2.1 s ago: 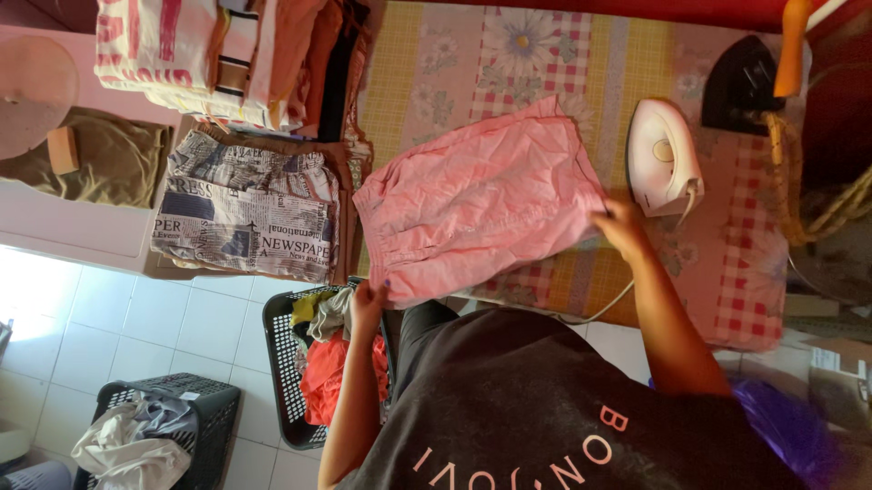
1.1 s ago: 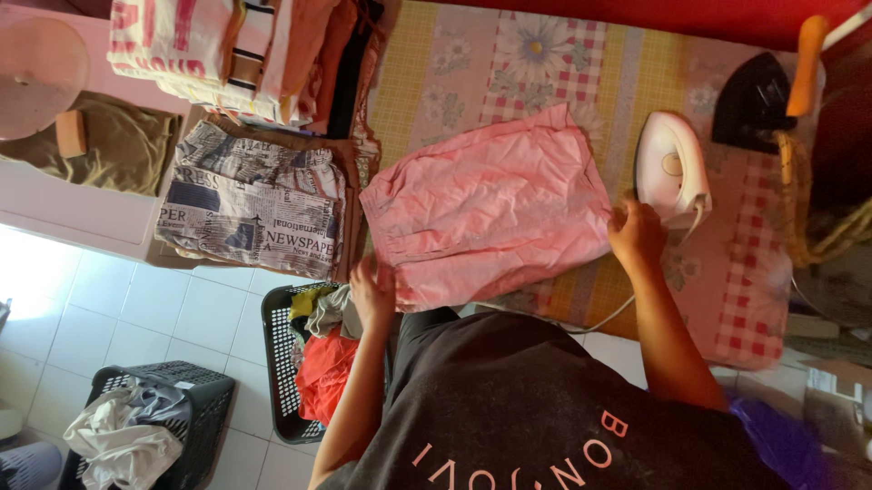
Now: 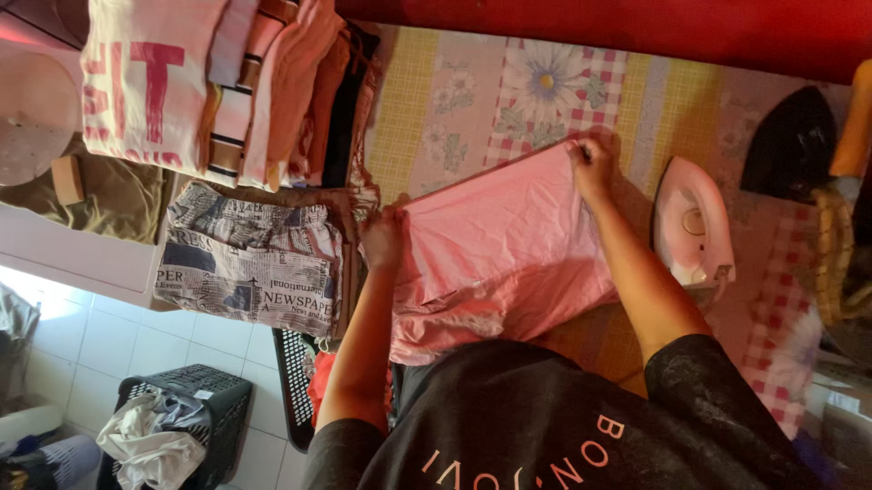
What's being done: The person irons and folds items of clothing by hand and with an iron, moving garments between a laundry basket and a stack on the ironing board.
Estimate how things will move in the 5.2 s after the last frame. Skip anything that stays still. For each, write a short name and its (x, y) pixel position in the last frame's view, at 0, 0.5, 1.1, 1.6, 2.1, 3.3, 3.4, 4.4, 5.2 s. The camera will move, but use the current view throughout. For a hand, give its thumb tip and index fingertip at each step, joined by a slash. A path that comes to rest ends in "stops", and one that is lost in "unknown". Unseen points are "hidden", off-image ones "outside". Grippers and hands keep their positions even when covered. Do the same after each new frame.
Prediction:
pink shorts: (493, 249) (490, 251) (491, 251) (491, 260) (485, 261) (494, 267) (493, 267) (492, 267) (502, 261)
left hand: (404, 212)/(395, 212) (478, 241)/(462, 212) (397, 219)/(392, 207) (437, 255)/(421, 229) (457, 271)/(438, 243) (454, 270)/(436, 242) unknown
right hand: (568, 144)/(571, 147) (484, 235)/(479, 207) (576, 144)/(575, 138) (590, 211)/(602, 217) (577, 225)/(590, 223) (538, 265)/(538, 250) (557, 253)/(558, 240) (589, 230)/(602, 230) (566, 230)/(581, 201)

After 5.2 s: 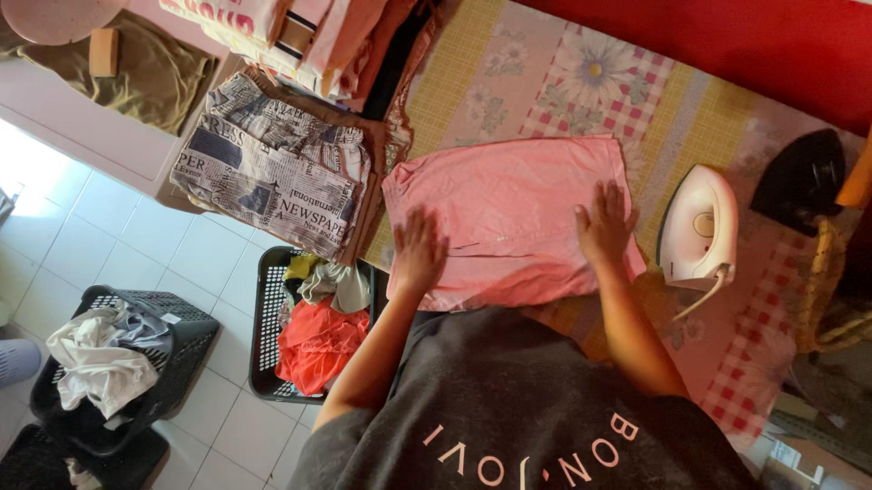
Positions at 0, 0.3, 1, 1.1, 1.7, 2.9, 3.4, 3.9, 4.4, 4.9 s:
left hand: (448, 237)/(431, 211) (409, 274)/(389, 255) (398, 271)/(385, 260) (398, 272)/(385, 261) (406, 220)/(405, 199) (422, 179)/(419, 165) (404, 181)/(400, 173) (454, 194)/(450, 167) (448, 163)/(448, 147) (449, 167)/(452, 159)
right hand: (578, 209)/(599, 184) (605, 233)/(628, 220) (540, 240)/(556, 211) (539, 244)/(556, 214) (539, 245)/(557, 216) (525, 194)/(528, 178) (488, 161)/(490, 156) (470, 186)/(475, 161) (619, 154)/(629, 158) (600, 156)/(607, 149)

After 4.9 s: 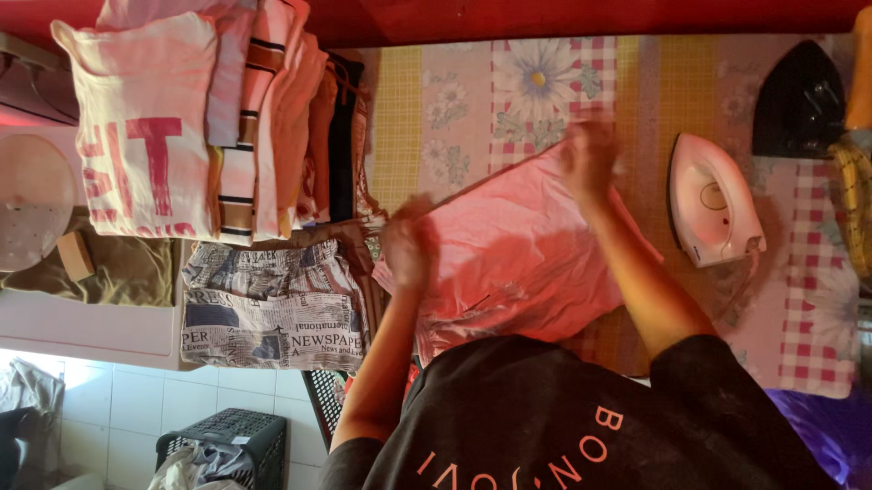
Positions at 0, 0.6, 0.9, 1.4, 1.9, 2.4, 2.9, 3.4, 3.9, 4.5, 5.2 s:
pink shorts: (518, 252) (510, 246) (504, 244) (510, 249) (499, 252) (503, 255) (502, 259) (510, 255) (506, 249) (508, 243) (510, 228)
left hand: (424, 222)/(424, 211) (462, 243)/(438, 218) (470, 272)/(452, 239) (492, 297)/(478, 266) (430, 353)/(409, 340) (411, 355)/(398, 351) (476, 329)/(458, 301) (459, 310)/(436, 284) (420, 283)/(393, 271) (402, 248)/(400, 250) (410, 324)/(410, 304)
right hand: (564, 150)/(567, 141) (539, 200)/(545, 176) (567, 240)/(572, 212) (573, 274)/(578, 246) (629, 254)/(637, 259) (641, 247)/(651, 246) (559, 285)/(569, 254) (540, 266)/(548, 231) (530, 203)/(533, 168) (561, 147)/(570, 126) (656, 231)/(651, 232)

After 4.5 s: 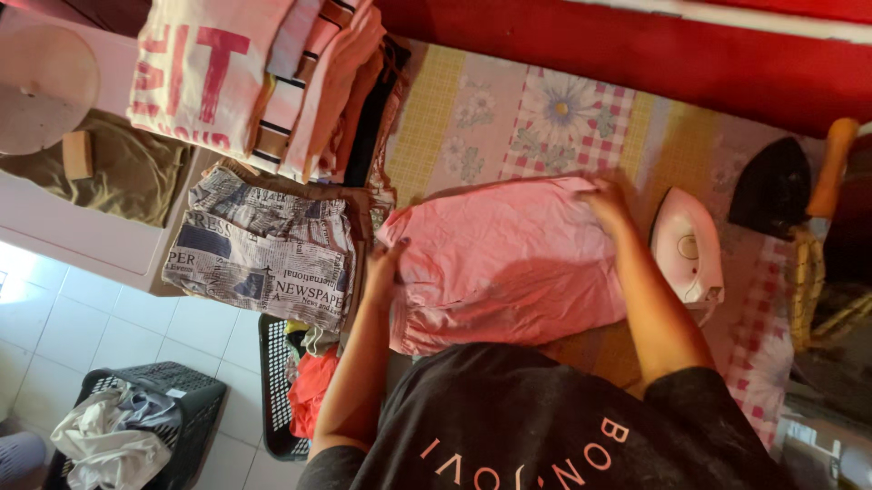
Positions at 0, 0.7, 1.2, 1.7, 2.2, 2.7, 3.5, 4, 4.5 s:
pink shorts: (504, 263) (510, 247) (500, 259) (506, 261) (511, 253) (519, 251) (521, 263) (508, 269) (496, 273)
white electric iron: (687, 249) (687, 249) (687, 249) (687, 249) (687, 249) (687, 249) (701, 260) (613, 242) (494, 226)
left hand: (405, 242)/(402, 243) (394, 314)/(400, 295) (451, 308)/(445, 279) (474, 294)/(467, 266) (477, 255)/(462, 228) (437, 195)/(427, 179) (445, 219)/(432, 192) (415, 267)/(406, 244) (410, 268)/(402, 243)
right hand: (572, 188)/(584, 172) (640, 284)/(636, 284) (541, 280)/(533, 264) (580, 259)/(597, 235) (555, 226)/(568, 197) (606, 170)/(611, 169) (666, 226)/(670, 215) (613, 247)/(630, 229) (479, 228)/(491, 213)

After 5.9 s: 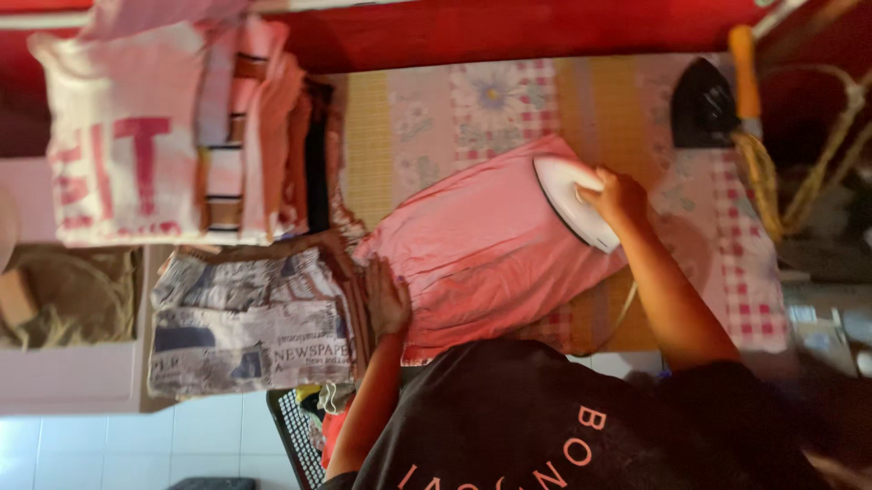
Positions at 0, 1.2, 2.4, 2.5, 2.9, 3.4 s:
pink shorts: (488, 248) (488, 255) (479, 246) (475, 246) (470, 241) (470, 241)
white electric iron: (579, 203) (559, 274) (627, 240) (622, 253) (574, 318) (495, 274)
left hand: (400, 278)/(383, 257) (452, 299)/(439, 272) (429, 311)/(416, 284) (426, 313)/(412, 287) (473, 375)/(466, 346) (453, 391)/(459, 402)
right hand: (576, 190)/(593, 178) (554, 274)/(559, 253) (628, 228)/(655, 223) (623, 246)/(649, 242) (574, 321)/(581, 314) (505, 283)/(510, 271)

